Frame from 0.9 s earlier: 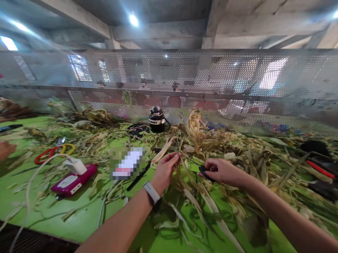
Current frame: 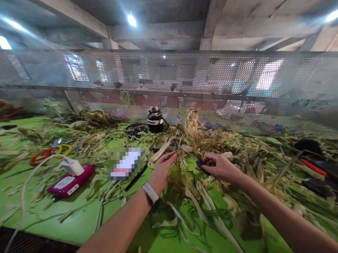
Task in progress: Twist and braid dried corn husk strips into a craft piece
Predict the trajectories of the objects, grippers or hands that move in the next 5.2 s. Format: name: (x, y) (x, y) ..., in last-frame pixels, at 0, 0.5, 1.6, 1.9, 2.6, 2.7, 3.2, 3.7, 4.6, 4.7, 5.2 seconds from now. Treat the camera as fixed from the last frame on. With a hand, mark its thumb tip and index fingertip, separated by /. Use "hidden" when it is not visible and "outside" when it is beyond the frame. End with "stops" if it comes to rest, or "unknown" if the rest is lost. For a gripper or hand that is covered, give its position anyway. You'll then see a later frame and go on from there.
black-handled scissors: (198, 162) (204, 153) (202, 164) (201, 165) (203, 160) (205, 162) (203, 163) (202, 163) (201, 164) (201, 164) (205, 157)
left hand: (179, 155)/(177, 152) (184, 156)/(181, 153) (181, 156)/(180, 154) (184, 157)/(182, 155) (184, 158)/(182, 155) (183, 157)/(181, 154) (182, 155)/(180, 154) (181, 156)/(180, 154) (182, 159)/(184, 158) (182, 158)/(183, 158) (181, 157)/(181, 156)
right hand: (197, 168)/(205, 169) (201, 160)/(206, 162) (203, 169)/(208, 170) (201, 170)/(206, 171) (200, 167)/(209, 168) (203, 165)/(210, 170) (204, 163)/(209, 175) (203, 164)/(208, 175) (201, 165)/(209, 177) (201, 165)/(208, 177) (203, 160)/(209, 166)

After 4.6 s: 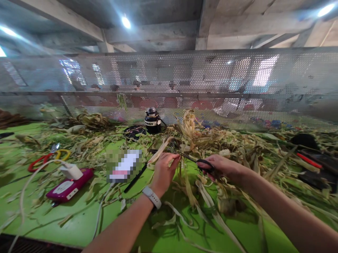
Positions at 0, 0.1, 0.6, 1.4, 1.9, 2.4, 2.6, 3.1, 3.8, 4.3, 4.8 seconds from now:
black-handled scissors: (198, 162) (197, 162) (201, 155) (202, 160) (204, 172) stops
braided corn husk strip piece: (182, 160) (182, 160) (181, 159) (182, 159) (182, 156) (176, 144) (175, 150) (177, 137) (196, 162) (191, 154) (192, 154)
left hand: (180, 158)/(181, 157) (180, 158)/(181, 157) (179, 157)/(179, 155) (182, 157)/(181, 155) (179, 155)/(178, 150) (170, 148)/(168, 139) (169, 148)/(171, 142) (170, 146)/(172, 140) (195, 168)/(197, 171) (192, 163)/(192, 162) (190, 163)/(186, 160)
right hand: (198, 163)/(207, 174) (198, 163)/(206, 174) (199, 158)/(206, 164) (209, 157)/(211, 160) (212, 151)/(208, 152) (193, 171)/(190, 160) (192, 174)/(191, 178) (205, 152)/(202, 154) (192, 160)/(197, 168) (198, 153)/(201, 161) (199, 151)/(204, 160)

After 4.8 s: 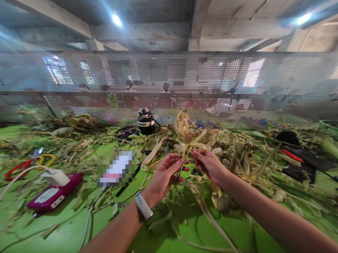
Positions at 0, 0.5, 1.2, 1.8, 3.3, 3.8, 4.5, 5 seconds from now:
braided corn husk strip piece: (185, 153) (189, 161) (186, 158) (180, 152) (178, 159) (180, 159) stops
left hand: (183, 162)/(180, 159) (189, 169)/(185, 169) (190, 169)/(189, 171) (183, 162)/(184, 156) (180, 167)/(181, 153) (182, 161)/(180, 154) (184, 166)/(179, 153) (181, 161)/(176, 153)
right hand: (192, 150)/(197, 159) (192, 158)/(195, 163) (189, 156)/(188, 154) (192, 153)/(193, 150) (184, 170)/(181, 168) (183, 165)/(180, 165) (190, 167)/(184, 167) (191, 165)/(187, 163)

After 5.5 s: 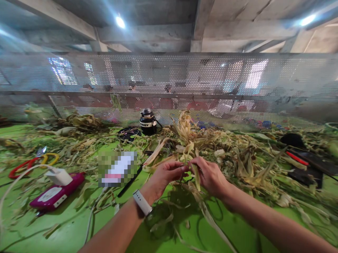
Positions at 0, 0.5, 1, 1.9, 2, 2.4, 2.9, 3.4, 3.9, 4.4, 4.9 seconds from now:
braided corn husk strip piece: (188, 162) (185, 157) (183, 157) (189, 157) (189, 157) (191, 158) (187, 157) (184, 156) (186, 156) (184, 158) (185, 159)
left hand: (188, 169)/(188, 167) (185, 164)/(185, 161) (183, 162)/(182, 161) (188, 166)/(188, 163) (188, 166)/(187, 163) (190, 169)/(189, 166) (188, 165)/(183, 159) (184, 163)/(178, 156) (183, 162)/(181, 158) (186, 163)/(182, 159) (187, 164)/(184, 161)
right hand: (193, 169)/(190, 167) (187, 160)/(189, 162) (193, 169)/(186, 168) (193, 159)/(193, 165) (193, 159)/(193, 165) (191, 159)/(192, 165) (188, 163)/(192, 150) (178, 178)/(179, 159) (192, 162)/(190, 162) (189, 172)/(185, 167) (189, 176)/(184, 172)

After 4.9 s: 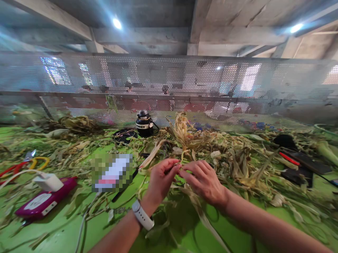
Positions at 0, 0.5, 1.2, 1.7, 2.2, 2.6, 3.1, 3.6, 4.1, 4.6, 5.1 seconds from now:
braided corn husk strip piece: (182, 161) (189, 169) (190, 177) (189, 180) (187, 174) (181, 160) (183, 159) (182, 158) (180, 157) (186, 159) (179, 160)
left hand: (183, 166)/(180, 163) (192, 173)/(189, 165) (193, 176)/(192, 169) (193, 178)/(195, 177) (190, 174)/(186, 163) (181, 165)/(175, 155) (183, 166)/(177, 158) (183, 166)/(179, 159) (179, 163)/(176, 157) (186, 168)/(184, 162) (178, 163)/(175, 160)
right hand: (185, 179)/(181, 174) (190, 166)/(188, 165) (190, 170)/(188, 167) (191, 176)/(185, 171) (192, 172)/(187, 168) (188, 172)/(186, 169) (188, 168)/(187, 167) (188, 167)/(186, 168) (185, 166)/(185, 168) (190, 160)/(188, 163) (190, 169)/(182, 161)

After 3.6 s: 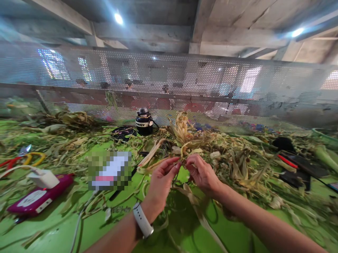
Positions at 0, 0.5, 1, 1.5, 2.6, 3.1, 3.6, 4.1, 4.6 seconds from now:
right hand: (188, 167)/(186, 168) (186, 166)/(184, 168) (190, 160)/(189, 163) (190, 169)/(183, 161) (188, 169)/(185, 170) (185, 164)/(186, 168) (186, 162)/(189, 165) (187, 164)/(187, 162) (189, 168)/(182, 166)

